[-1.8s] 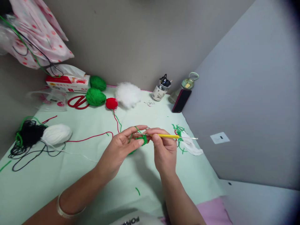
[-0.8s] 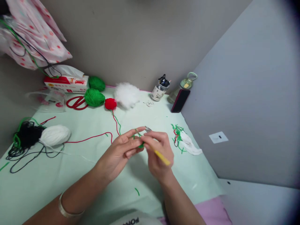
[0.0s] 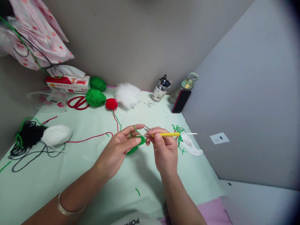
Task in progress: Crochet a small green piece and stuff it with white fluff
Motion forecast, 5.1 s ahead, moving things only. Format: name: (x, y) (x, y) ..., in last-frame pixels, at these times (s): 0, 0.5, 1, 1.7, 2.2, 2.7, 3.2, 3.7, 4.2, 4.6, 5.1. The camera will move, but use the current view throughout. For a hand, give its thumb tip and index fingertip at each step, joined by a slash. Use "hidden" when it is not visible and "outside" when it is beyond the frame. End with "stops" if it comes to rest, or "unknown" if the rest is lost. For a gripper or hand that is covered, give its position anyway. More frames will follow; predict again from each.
yellow-handled crochet hook: (168, 134) (168, 136) (171, 131) (170, 136) (170, 137) (170, 138) (170, 144) (173, 149) (161, 163) (172, 138) (175, 139)
left hand: (143, 136)/(145, 126) (143, 137)/(144, 125) (143, 138)/(145, 128) (143, 137)/(144, 126) (144, 138)/(146, 126) (144, 137)/(142, 122) (146, 139)/(140, 119) (142, 136)/(139, 119) (144, 140)/(138, 121) (145, 137)/(144, 124) (142, 135)/(144, 127)
right hand: (156, 132)/(150, 134) (155, 133)/(147, 134) (160, 132)/(153, 136) (157, 135)/(149, 136) (157, 135)/(150, 136) (156, 135)/(150, 135) (154, 138)/(147, 137) (159, 140)/(150, 140) (147, 146)/(139, 142) (159, 135)/(150, 136) (158, 137)/(151, 135)

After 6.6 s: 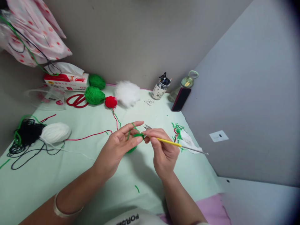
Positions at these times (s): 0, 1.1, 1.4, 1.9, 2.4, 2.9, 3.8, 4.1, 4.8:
yellow-handled crochet hook: (168, 142) (167, 149) (177, 142) (157, 156) (170, 131) (167, 129) (172, 134) (152, 164) (154, 158)
right hand: (149, 137)/(143, 135) (150, 141)/(141, 138) (157, 138)/(149, 135) (147, 140)/(140, 136) (157, 131)/(150, 131) (160, 129)/(152, 133) (160, 133)/(151, 135) (145, 144)/(137, 141) (146, 141)/(139, 137)

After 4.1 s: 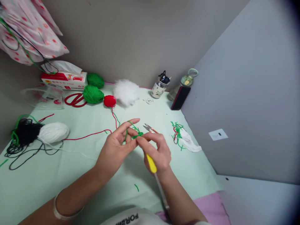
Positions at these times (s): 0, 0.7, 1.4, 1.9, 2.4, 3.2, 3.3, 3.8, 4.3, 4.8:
yellow-handled crochet hook: (151, 164) (153, 157) (170, 128) (175, 142) (159, 154) (171, 133) (168, 145) (165, 139) (171, 134) (170, 129)
left hand: (142, 135)/(140, 121) (141, 132)/(143, 124) (140, 134)/(143, 125) (141, 132)/(143, 125) (141, 132)/(144, 126) (140, 135)/(142, 125) (141, 135)/(141, 123) (143, 136)/(145, 126) stops
right hand: (144, 143)/(137, 140) (146, 140)/(138, 137) (161, 128)/(152, 132) (155, 137)/(148, 134) (147, 140)/(141, 135) (157, 133)/(149, 135) (150, 139)/(142, 138) (152, 134)/(145, 134) (156, 133)/(149, 132) (160, 128)/(152, 131)

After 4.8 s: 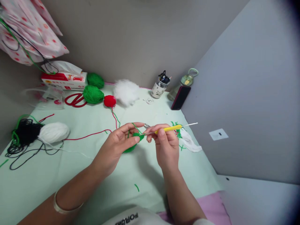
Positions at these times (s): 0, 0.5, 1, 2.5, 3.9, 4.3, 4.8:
yellow-handled crochet hook: (170, 129) (166, 151) (152, 158) (165, 139) (157, 155) (169, 133) (174, 134)
right hand: (160, 128)/(152, 131) (150, 140)/(143, 136) (147, 139)/(138, 137) (150, 134)/(144, 133) (147, 142)/(138, 139) (157, 131)/(148, 132) (157, 132)/(150, 132)

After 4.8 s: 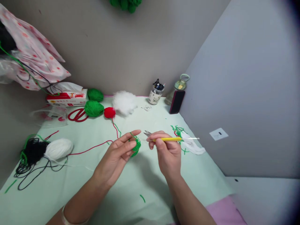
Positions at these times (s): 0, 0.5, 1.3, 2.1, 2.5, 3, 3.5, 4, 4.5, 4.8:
yellow-handled crochet hook: (169, 139) (165, 133) (166, 139) (162, 136) (164, 133) (149, 171) (163, 142) (162, 141) (168, 142) (151, 166)
left hand: (139, 141)/(140, 132) (141, 145)/(142, 134) (139, 141)/(140, 132) (144, 145)/(145, 133) (143, 147)/(142, 132) (142, 145)/(139, 131) (143, 144)/(141, 132) (141, 142)/(142, 134) (139, 144)/(139, 134) (143, 144)/(142, 132)
right hand: (153, 139)/(147, 140) (158, 133)/(151, 139) (155, 139)/(147, 141) (151, 137)/(146, 138) (157, 133)/(151, 138) (145, 151)/(137, 147) (148, 142)/(142, 140) (152, 139)/(145, 139) (155, 142)/(147, 142) (145, 149)/(137, 146)

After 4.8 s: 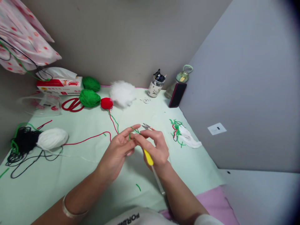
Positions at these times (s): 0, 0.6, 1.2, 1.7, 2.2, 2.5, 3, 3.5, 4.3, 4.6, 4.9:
yellow-handled crochet hook: (149, 157) (148, 157) (164, 127) (156, 150) (147, 156) (164, 131) (165, 127) (170, 136) (160, 132) (162, 129) (167, 128)
small green crochet piece: (133, 139) (134, 141) (133, 143) (137, 140) (131, 146) (133, 143) (131, 144) (132, 142) stops
right hand: (143, 141)/(135, 137) (142, 140)/(134, 139) (156, 127)/(148, 131) (145, 140)/(138, 136) (142, 140)/(133, 137) (151, 130)/(144, 131) (156, 128)/(148, 131) (153, 134)/(145, 133) (148, 130)/(142, 131) (152, 128)/(145, 130) (157, 127)/(149, 128)

